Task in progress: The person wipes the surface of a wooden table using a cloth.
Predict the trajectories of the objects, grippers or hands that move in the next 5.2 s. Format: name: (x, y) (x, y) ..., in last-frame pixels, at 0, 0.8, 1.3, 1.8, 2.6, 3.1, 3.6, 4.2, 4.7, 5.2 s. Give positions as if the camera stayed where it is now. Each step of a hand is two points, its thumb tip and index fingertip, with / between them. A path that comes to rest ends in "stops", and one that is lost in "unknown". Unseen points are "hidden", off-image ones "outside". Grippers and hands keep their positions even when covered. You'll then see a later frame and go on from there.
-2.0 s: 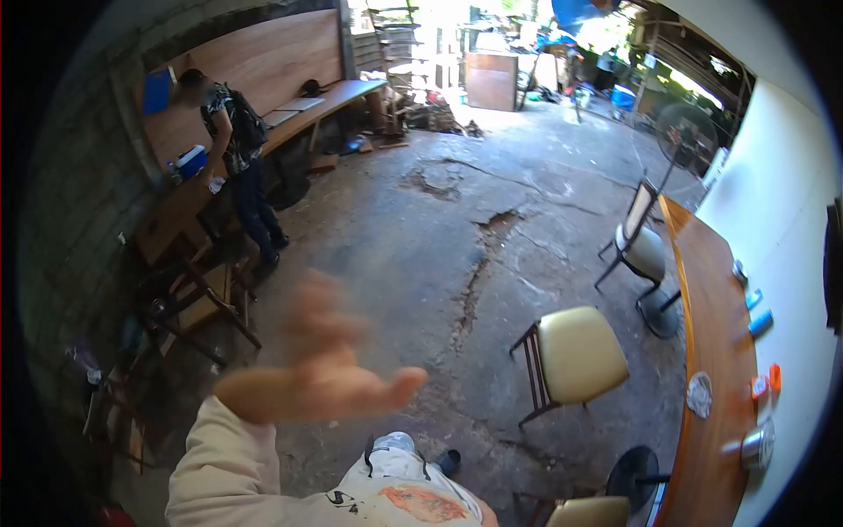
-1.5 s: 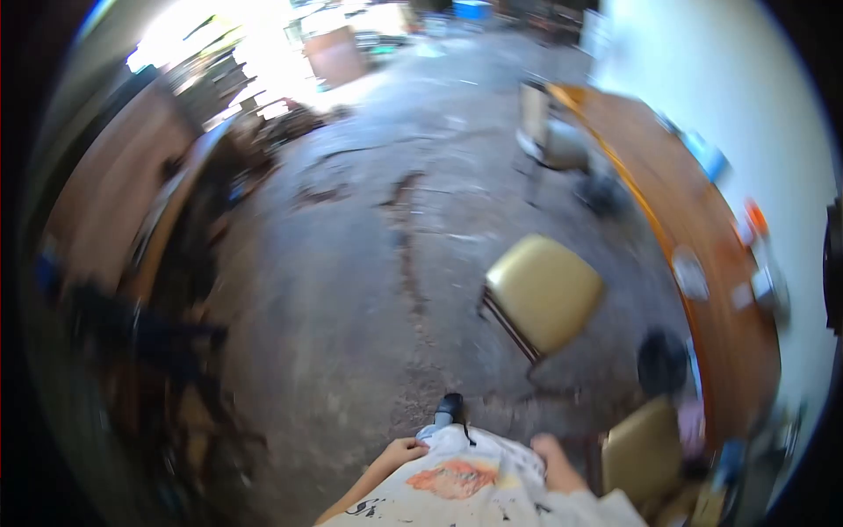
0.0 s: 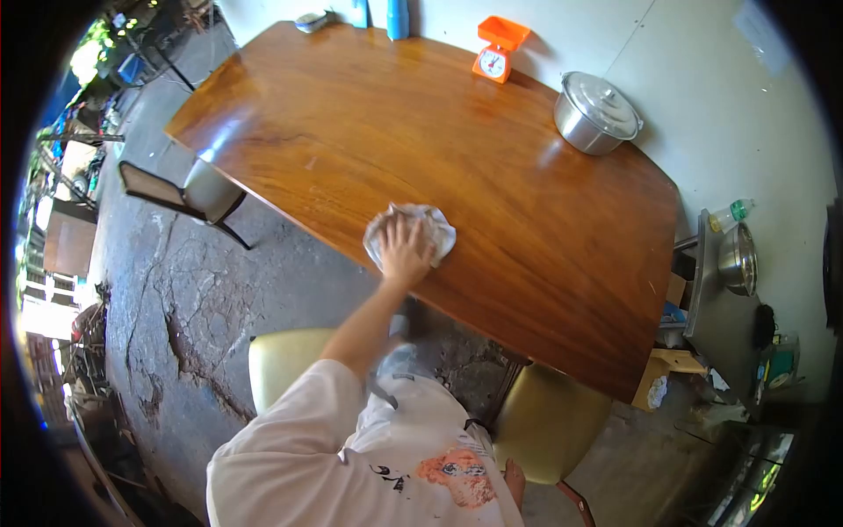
white cloth: (410, 237) (531, 282) (498, 233) (547, 202) (639, 293) (573, 243) (623, 220) (610, 250) (617, 233) (402, 158)
left hand: (430, 246)/(416, 218) (508, 255)/(519, 240) (404, 193)/(393, 165) (405, 190)/(393, 162) (394, 187)/(384, 160) (405, 175)/(393, 152) (479, 168)/(471, 142) (478, 170)/(470, 145) (483, 165)/(471, 140) (390, 182)/(386, 162)
right hand: (509, 457)/(511, 460) (513, 275)/(532, 262) (477, 220)/(499, 213) (546, 186)/(560, 190) (642, 283)/(650, 295) (552, 235)/(555, 217) (611, 209)/(620, 206) (598, 247)/(608, 239) (610, 225)/(625, 222) (381, 167)/(382, 148)

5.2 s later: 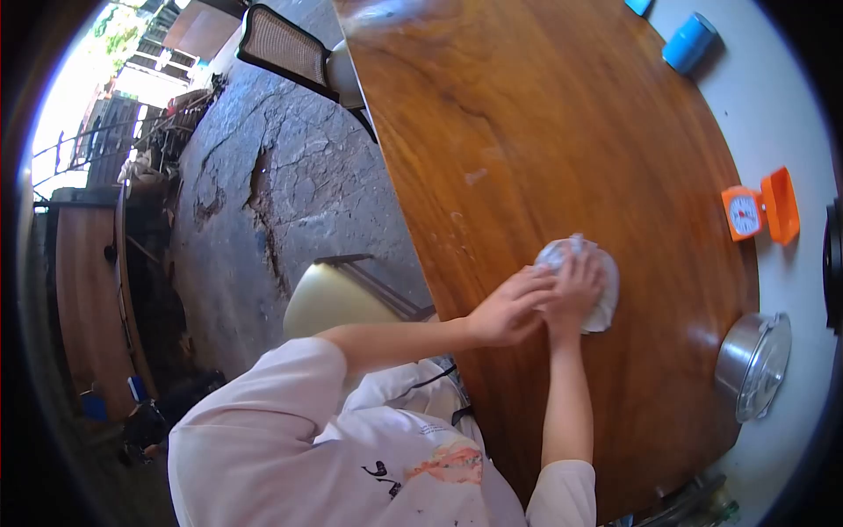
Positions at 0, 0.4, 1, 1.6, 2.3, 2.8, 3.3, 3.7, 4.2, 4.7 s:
white cloth: (578, 283) (469, 178) (473, 259) (469, 232) (488, 203) (490, 207) (488, 197) (482, 190) (496, 212) (499, 198)
left hand: (539, 317)/(555, 293) (406, 256)/(394, 227) (391, 158)/(374, 158) (394, 160)/(378, 161) stops
right hand: (549, 266)/(568, 243) (434, 181)/(442, 152) (446, 255)/(456, 233) (448, 218)/(448, 206) (469, 179)/(467, 171) (471, 187)/(469, 180) (468, 178)/(465, 171) (462, 173)/(460, 168) (479, 194)/(476, 188) (483, 175)/(481, 168)

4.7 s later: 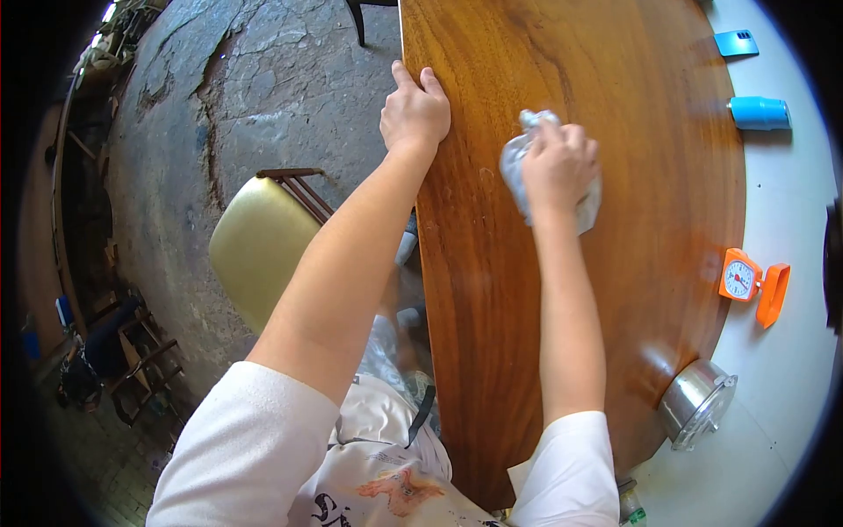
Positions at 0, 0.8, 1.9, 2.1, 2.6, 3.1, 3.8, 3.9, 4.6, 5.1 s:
white cloth: (549, 173) hidden (526, 172) (544, 175) (502, 397) (508, 366) (473, 181) (484, 70) (471, 127) (480, 195)
left hand: (427, 73)/(393, 68) (440, 60)/(408, 59) (414, 97)/(393, 79) (404, 80)/(393, 72) (498, 95)/(527, 46) (498, 87)/(528, 46) (469, 226)/(512, 203) (501, 110)/(521, 80) (480, 151)/(510, 146) (499, 214)/(530, 214)
right hand: (540, 136)/(539, 126) (541, 128)/(550, 119) (495, 157)/(505, 140) (523, 140)/(541, 134) (532, 364)/(534, 366) (529, 348)/(546, 345) (492, 381)/(506, 386) (467, 432)/(478, 436) (396, 355)/(406, 357) (404, 296)/(426, 309)

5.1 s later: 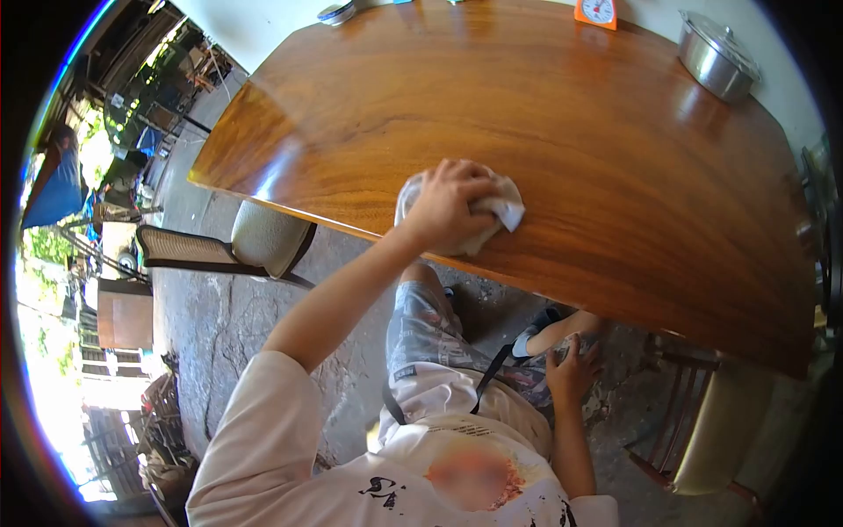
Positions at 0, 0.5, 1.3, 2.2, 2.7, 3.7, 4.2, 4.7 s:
white cloth: (460, 211) (458, 211) (410, 177) (666, 297) (338, 147) (695, 282) (584, 268) (736, 299)
left hand: (482, 199)/(489, 172) (485, 217)/(498, 199) (431, 180)/(436, 158) (654, 330)/(690, 309) (359, 138)/(342, 123) (408, 152)/(410, 133) (347, 174)/(342, 162) (364, 163)/(352, 135)
right hand: (553, 351)/(577, 334) (551, 352)/(571, 334) (549, 351)/(569, 335) (552, 355)/(572, 344) (555, 353)/(573, 343) (665, 267)/(679, 246) (526, 278)/(537, 239) (715, 268)/(730, 254)

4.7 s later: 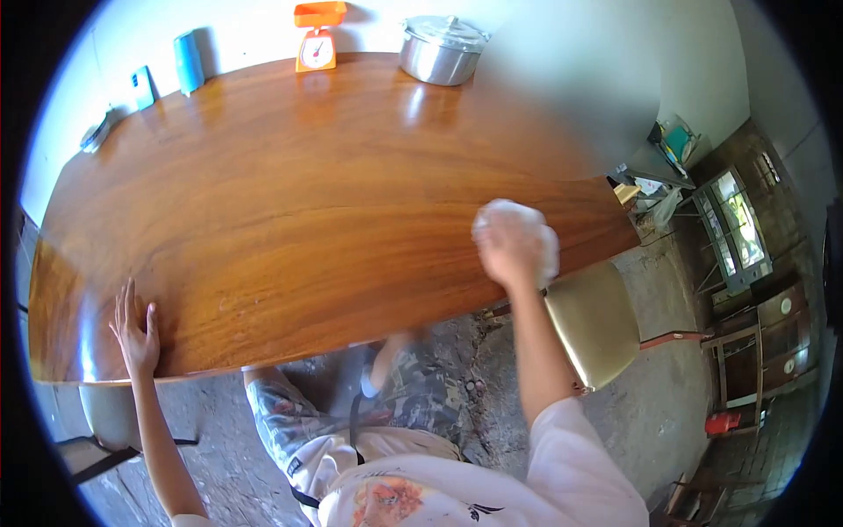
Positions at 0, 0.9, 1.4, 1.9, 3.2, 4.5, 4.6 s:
white cloth: (516, 242) (502, 210) (427, 175) (346, 144) (289, 322) (271, 304) (278, 302)
left hand: (150, 305)/(130, 282) (160, 305)/(136, 286) (158, 305)/(135, 288) (155, 303)/(135, 285) (117, 318)/(112, 316) (316, 300)/(283, 251) (331, 297)/(297, 250)
right hand: (480, 233)/(491, 212) (484, 217)/(486, 194) (530, 202)/(532, 187) (312, 148)/(321, 135) (298, 368)/(269, 326) (383, 266)/(383, 259) (436, 253)/(436, 246)

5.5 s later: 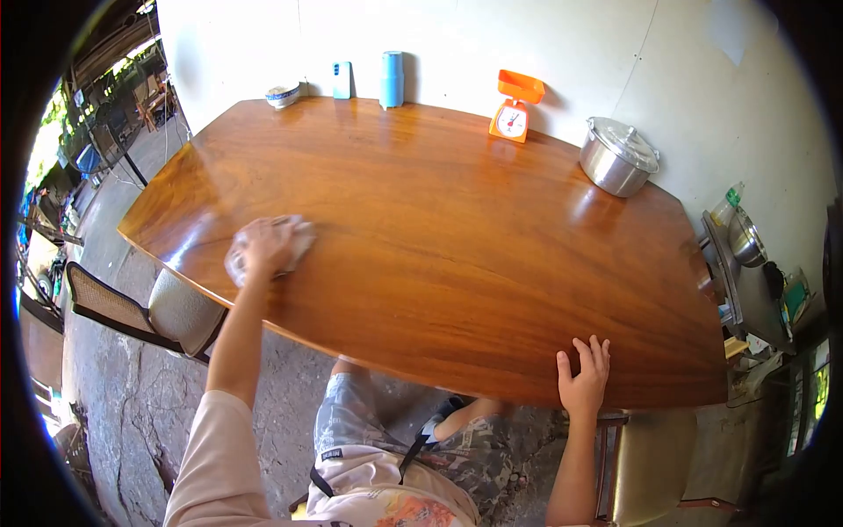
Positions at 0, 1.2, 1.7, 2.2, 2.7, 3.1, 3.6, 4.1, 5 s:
white cloth: (270, 248) (391, 335) (348, 313) (304, 272) (330, 301) (325, 298) (321, 290) (356, 325) (362, 306)
left hand: (302, 237)/(282, 221) (419, 351)/(420, 310) (367, 322)/(378, 290) (338, 273)/(337, 250) (356, 302)/(363, 282) (353, 302)/(358, 284) (352, 299)/(355, 277) (379, 340)/(379, 309) (387, 317)/(392, 298)

